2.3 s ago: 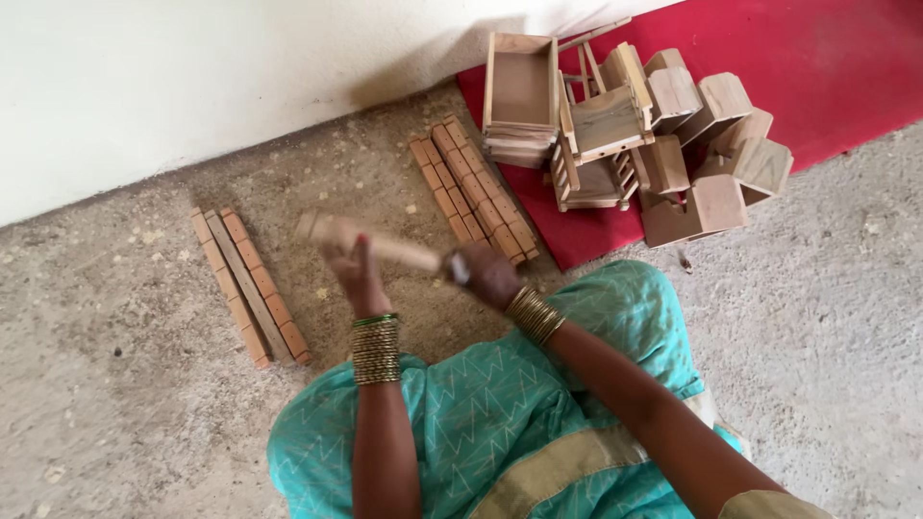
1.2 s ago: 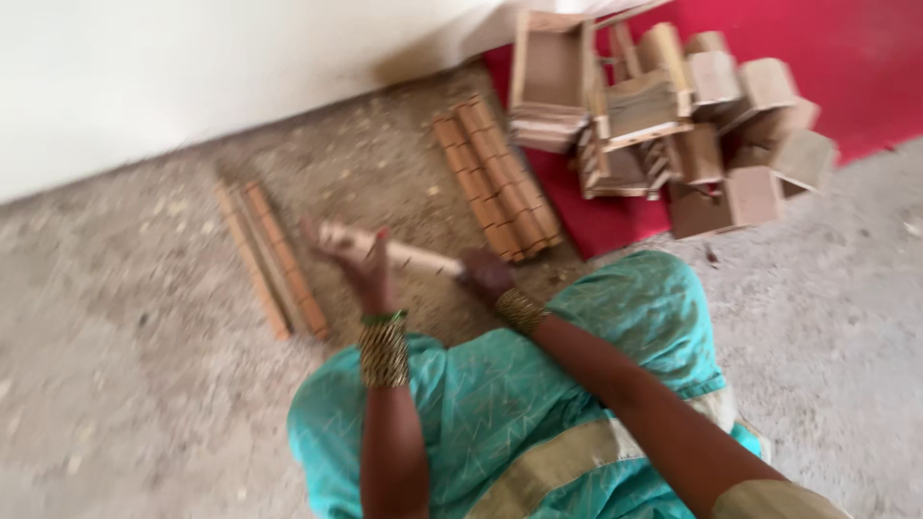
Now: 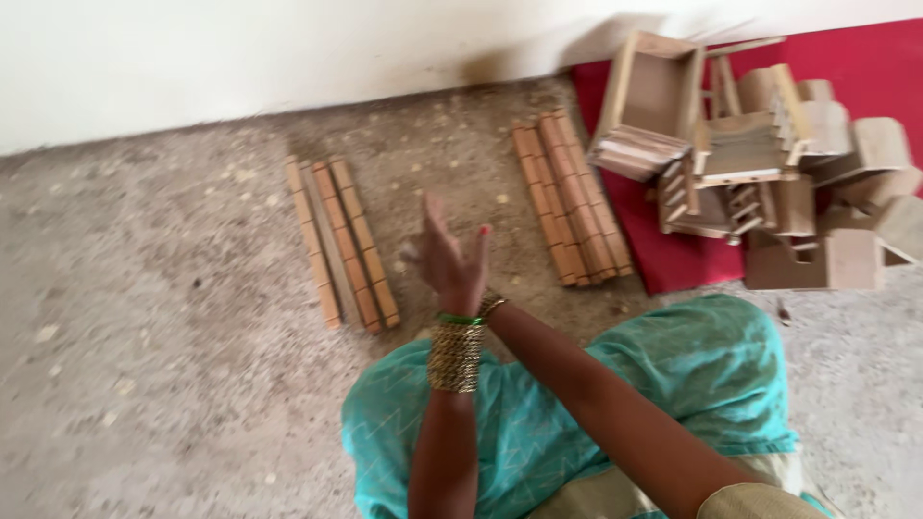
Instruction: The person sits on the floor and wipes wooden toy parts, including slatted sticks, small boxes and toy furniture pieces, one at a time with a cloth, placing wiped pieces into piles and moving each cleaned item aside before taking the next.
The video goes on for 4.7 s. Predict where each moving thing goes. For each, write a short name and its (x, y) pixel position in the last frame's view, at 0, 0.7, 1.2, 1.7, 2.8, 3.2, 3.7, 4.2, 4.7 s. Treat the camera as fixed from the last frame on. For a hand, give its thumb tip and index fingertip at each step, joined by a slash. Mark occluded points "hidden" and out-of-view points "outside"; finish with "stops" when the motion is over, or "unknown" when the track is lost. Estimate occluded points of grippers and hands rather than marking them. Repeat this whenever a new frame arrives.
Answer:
white wiping cloth: hidden (597, 207) (595, 208) (651, 239) hidden hidden (523, 290) (419, 268) hidden
notched wooden stick: (574, 196) (574, 196) (574, 185) (584, 174) (550, 211) (556, 216) (458, 217) (386, 210) (375, 226)
left hand: (488, 219)/(422, 189) (525, 241)/(475, 206) (530, 243)/(484, 206) (538, 252)/(496, 212) (585, 259)/(573, 191) (602, 258)/(586, 203) (508, 219)/(428, 204) (527, 225)/(459, 189) (522, 221)/(457, 188)
right hand: (414, 247)/(421, 233) (576, 208)/(611, 186) (575, 209)/(614, 184) (598, 212)/(619, 178) (568, 226)/(524, 217) (553, 221)/(529, 191) (505, 296)/(522, 277) (405, 280)/(413, 251) (442, 239)/(451, 219)

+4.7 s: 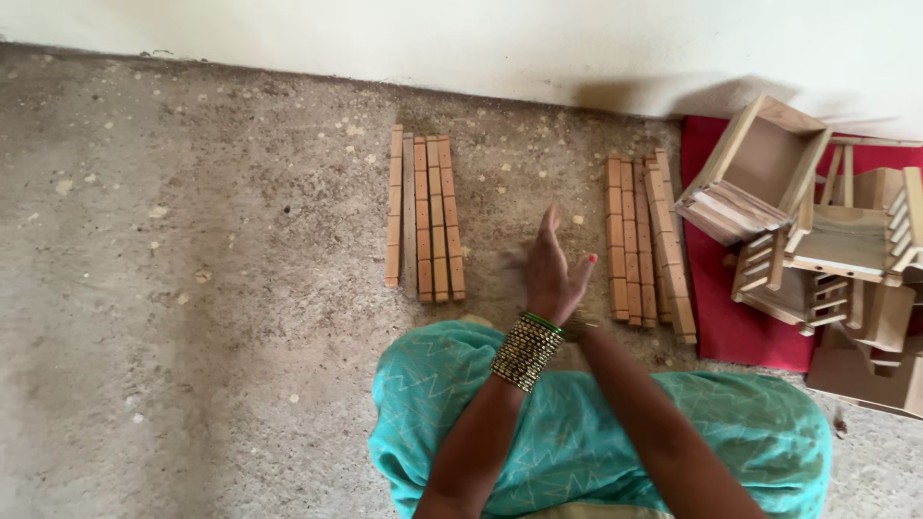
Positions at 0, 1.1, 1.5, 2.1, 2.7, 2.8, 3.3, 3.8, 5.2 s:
white wiping cloth: hidden (609, 337) (627, 290) (618, 303) (611, 313) (609, 311) (604, 308) (601, 306) (627, 304)
notched wooden stick: (671, 249) (552, 269) (602, 266) (586, 247) (484, 208) (482, 211) (456, 216) (445, 213) (445, 213)
left hand: (595, 253)/(545, 206) (538, 248)/(529, 213) (635, 291)/(635, 260) (626, 321)/(591, 288) (509, 250)/(481, 242) (502, 250)/(478, 230) (467, 237)/(467, 192) (442, 220)/(395, 228) (404, 259)/(369, 291)
right hand: (512, 249)/(526, 234) (592, 349)/(611, 331) (590, 286)/(621, 253) (588, 341)/(598, 325) (598, 325)/(613, 314) (596, 325)/(611, 313) (596, 320)/(610, 308) (590, 318)/(603, 309) (617, 299)/(621, 293)

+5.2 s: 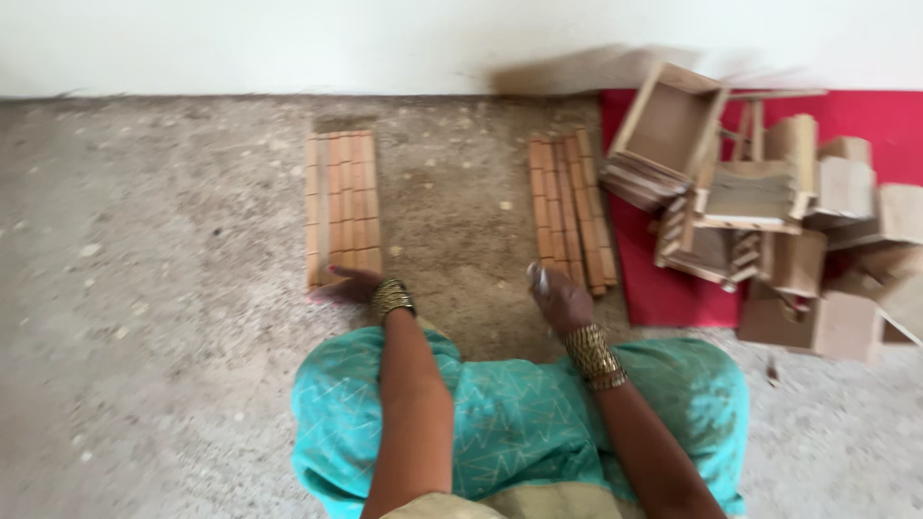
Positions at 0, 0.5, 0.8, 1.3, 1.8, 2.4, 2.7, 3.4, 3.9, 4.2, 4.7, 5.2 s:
white wiping cloth: (538, 277) (614, 266) (615, 266) (615, 305) (559, 278) (496, 308) (495, 312) (499, 288) (525, 280) (584, 260) (595, 262) (621, 258)
notched wooden stick: (597, 208) (597, 208) (595, 213) (625, 284) (559, 240) (448, 235) (382, 183) (389, 197) (385, 208) stops
notched wooden stick: (586, 213) (586, 213) (586, 213) (586, 213) (586, 213) (586, 213) (586, 213) (586, 213) (586, 213) (586, 213) (583, 214) (529, 242)
left hand: (312, 261)/(287, 297) (406, 235)/(355, 242) (532, 275)/(488, 238) (571, 322)/(538, 262) (558, 326)/(539, 277) (488, 245)/(489, 258) (411, 210)/(388, 215) (393, 205)/(372, 169) (389, 229)/(380, 185) (406, 246)/(375, 204) (401, 252)/(386, 214) (477, 250)/(447, 194)
right hand: (526, 273)/(532, 267) (590, 267)/(626, 259) (599, 262)/(629, 251) (606, 293)/(618, 278) (524, 256)/(540, 244) (479, 321)/(491, 305) (485, 318)/(497, 308) (494, 292)/(506, 289) (519, 282)/(528, 274) (574, 264)/(596, 254) (584, 266)/(619, 258) (598, 264)/(603, 258)

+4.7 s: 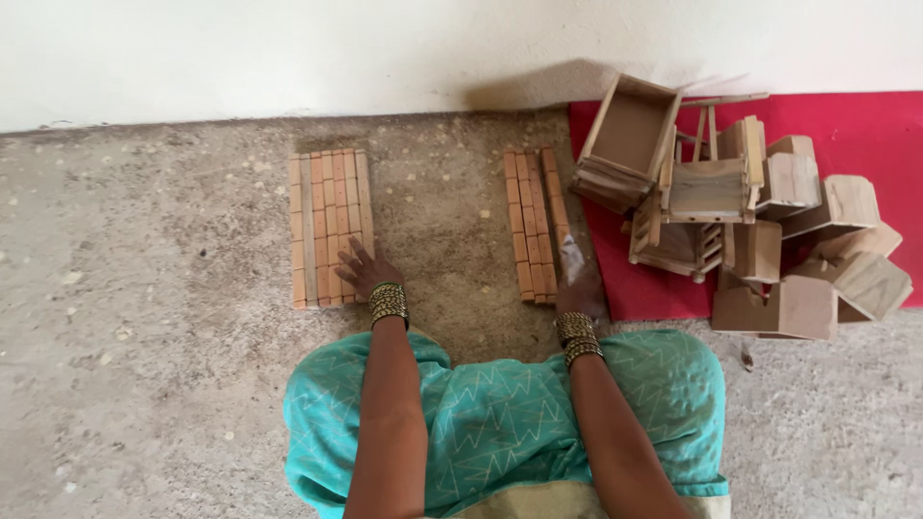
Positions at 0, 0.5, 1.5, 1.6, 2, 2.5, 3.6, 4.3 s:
white wiping cloth: (571, 259) (592, 251) (499, 277) (488, 284) (484, 285) (490, 277) (544, 260) (574, 266)
notched wooden stick: (558, 216) (507, 245) (458, 205) (437, 212) (406, 209) (379, 200) (378, 215) (378, 215)
left hand: (385, 261)/(369, 225) (458, 254)/(426, 201) (508, 279)/(492, 241) (487, 251)/(465, 241) (416, 230)/(395, 235) (383, 222)/(365, 196) (482, 248)/(483, 222) (525, 279)/(510, 282)
right hand: (561, 264)/(593, 255) (571, 258)/(575, 253) (468, 296)/(487, 277) (463, 299)/(479, 282) (474, 295)/(488, 288) (483, 290)/(494, 284) (523, 285)/(558, 273) (541, 268)/(553, 278)

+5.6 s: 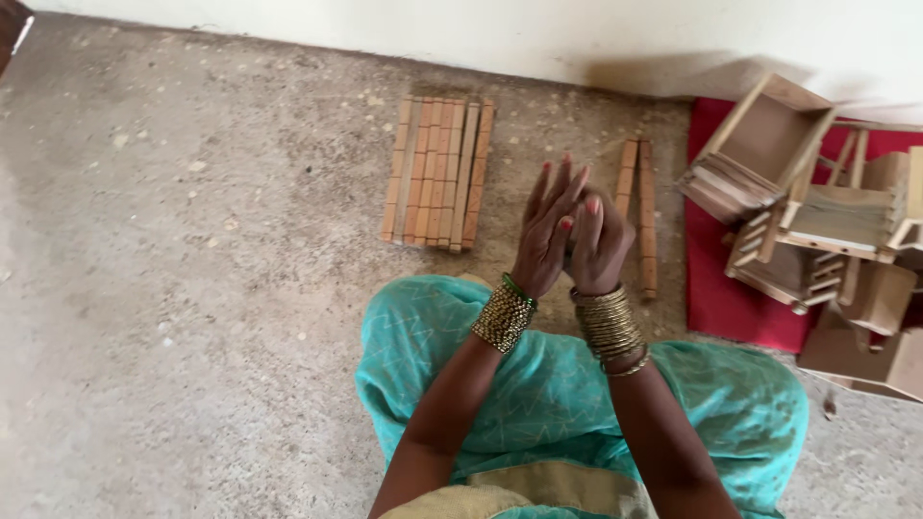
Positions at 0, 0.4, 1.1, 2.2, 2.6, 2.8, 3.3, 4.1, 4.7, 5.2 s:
white wiping cloth: hidden (570, 299) (549, 291) hidden hidden hidden hidden hidden (506, 248) hidden
notched wooden stick: (584, 216) (524, 228) (537, 182) (481, 149) (479, 157) stops
notched wooden stick: (622, 199) (622, 199) (622, 199) (614, 201) (556, 184) (520, 210) (574, 194) (523, 166) (491, 158) (497, 172)
notched wooden stick: (648, 219) (648, 219) (648, 219) (648, 219) (648, 219) (648, 219) (648, 219) (648, 219) (648, 219) (642, 194)
left hand: (568, 221)/(581, 175) (536, 192)/(511, 187) (396, 154)/(377, 147) (522, 197)/(489, 152) (568, 202)/(529, 169) (497, 156)/(487, 137) (587, 205)/(576, 160) (589, 225)/(551, 180) (606, 226)/(578, 175) (590, 232)/(565, 184)
right hand: (592, 204)/(581, 194) (551, 292)/(574, 284) (537, 238)/(557, 254) (589, 236)/(618, 224) (569, 260)/(585, 243) (560, 275)/(566, 256) (560, 193)/(576, 180) (518, 211)/(530, 193) (480, 222)/(501, 184) (624, 225)/(667, 209)

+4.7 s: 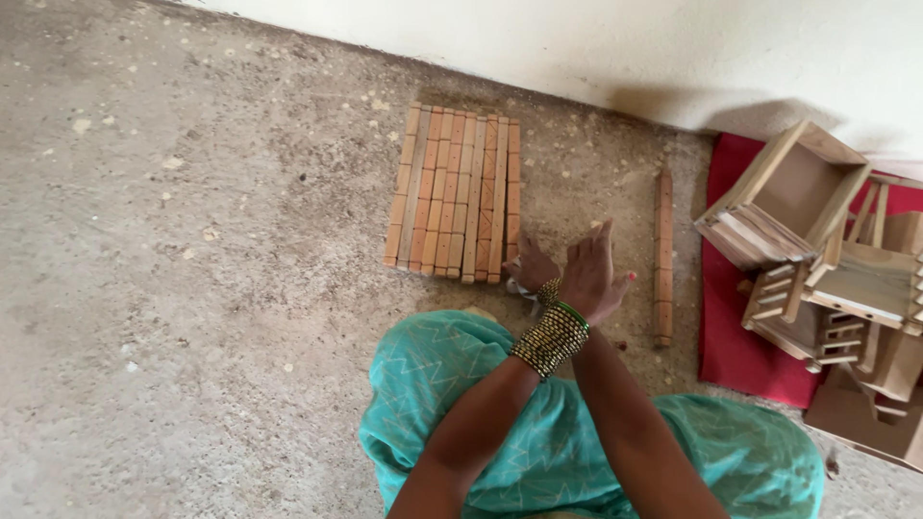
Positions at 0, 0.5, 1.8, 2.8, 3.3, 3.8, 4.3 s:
white wiping cloth: (519, 288) hidden (637, 350) (520, 279) (497, 285) (704, 355) hidden
notched wooden stick: (438, 193) (438, 193) (438, 193) (440, 189) (420, 182) (414, 190) (414, 190)
notched wooden stick: (450, 195) (450, 195) (450, 195) (451, 193) (430, 186) (423, 193) (423, 193)
notched wooden stick: (463, 196) (463, 196) (463, 196) (463, 195) (441, 190) (433, 197) (433, 197)
notched wooden stick: (475, 199) (475, 199) (475, 199) (475, 199) (449, 195) (439, 202) (439, 202)
notched wooden stick: (487, 198) (487, 198) (487, 198) (489, 196) (462, 198) (449, 203) (449, 203)
notched wooden stick: (499, 199) (499, 199) (499, 199) (501, 199) (469, 202) (454, 203) (454, 203)
notched wooden stick: (513, 195) (521, 212) (521, 212) (510, 205) (475, 208) (461, 206) (461, 206)
notched wooden stick: (663, 258) (669, 246) (574, 236) (520, 205) (482, 209) (470, 208) (470, 208)
notched wooden stick: (402, 185) (402, 185) (402, 185) (407, 176) (383, 168) (381, 180) (381, 180)
greyish wooden stick: (414, 187) (414, 187) (414, 187) (417, 181) (394, 171) (392, 182) (392, 182)
notched wooden stick: (425, 190) (425, 190) (425, 190) (428, 187) (405, 177) (402, 186) (402, 186)
left hand: (630, 276)/(605, 220) (612, 280)/(590, 228) (604, 242)/(546, 185) (436, 215)/(395, 181) (421, 208)/(379, 171) (528, 254)/(497, 216) (582, 344)/(591, 307)
right hand: (494, 259)/(518, 218) (648, 275)/(693, 262) (572, 305)/(593, 305) (513, 233)/(523, 197) (486, 239)/(493, 217) (726, 283)/(729, 313) (881, 398)/outside

